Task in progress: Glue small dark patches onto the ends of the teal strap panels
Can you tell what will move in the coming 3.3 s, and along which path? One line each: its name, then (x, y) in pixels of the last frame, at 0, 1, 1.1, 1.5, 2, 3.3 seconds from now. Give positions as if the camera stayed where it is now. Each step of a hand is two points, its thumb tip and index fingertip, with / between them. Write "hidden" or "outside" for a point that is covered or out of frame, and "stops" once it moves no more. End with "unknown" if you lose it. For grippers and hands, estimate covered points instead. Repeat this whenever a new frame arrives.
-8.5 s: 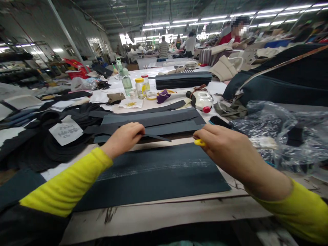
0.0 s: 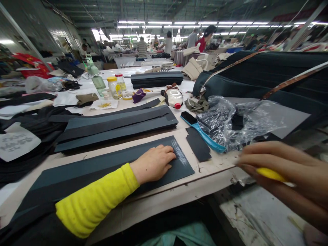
yellow-handled glue brush: (270, 174) (234, 182) (237, 183) (229, 180) (219, 170) hidden
small dark patch: hidden (193, 160) (192, 160) (180, 161) (179, 153) hidden
left hand: (171, 167)/(176, 161) (203, 155)/(204, 158) (200, 156)/(202, 158) (174, 150)/(177, 145) (175, 142)/(178, 136) unknown
right hand: (243, 170)/(224, 159) (220, 180)/(202, 172) (219, 179)/(202, 171) (209, 180)/(194, 174) (199, 168)/(189, 165) unknown

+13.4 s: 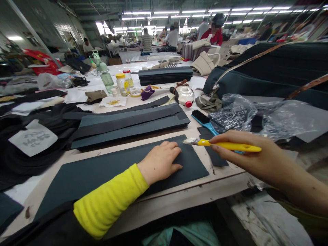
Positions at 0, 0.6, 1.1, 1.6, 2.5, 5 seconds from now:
yellow-handled glue brush: (223, 145) (269, 188) (256, 170) (293, 149) (233, 172) (194, 76)
small dark patch: hidden hidden (214, 149) (249, 141) (191, 154) (189, 157)
left hand: (181, 168)/(180, 155) (181, 171)/(179, 157) (181, 170)/(179, 155) (191, 156)/(189, 152) (188, 143)/(190, 134) (203, 163)/(192, 144)
right hand: (213, 147)/(210, 144) (259, 185)/(248, 178) (225, 166)/(217, 162) (268, 151)/(252, 143) (210, 169)/(198, 163) (191, 71)/(194, 74)

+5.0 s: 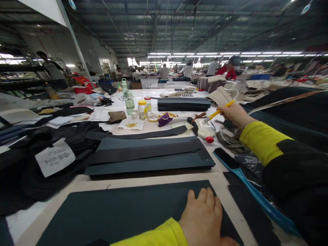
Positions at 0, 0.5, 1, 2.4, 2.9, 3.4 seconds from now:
yellow-handled glue brush: (218, 112) (192, 130) (128, 175) (248, 207) hidden hidden
left hand: (245, 242)/(221, 197) outside/(224, 211) outside outside outside (160, 158)/(160, 152)

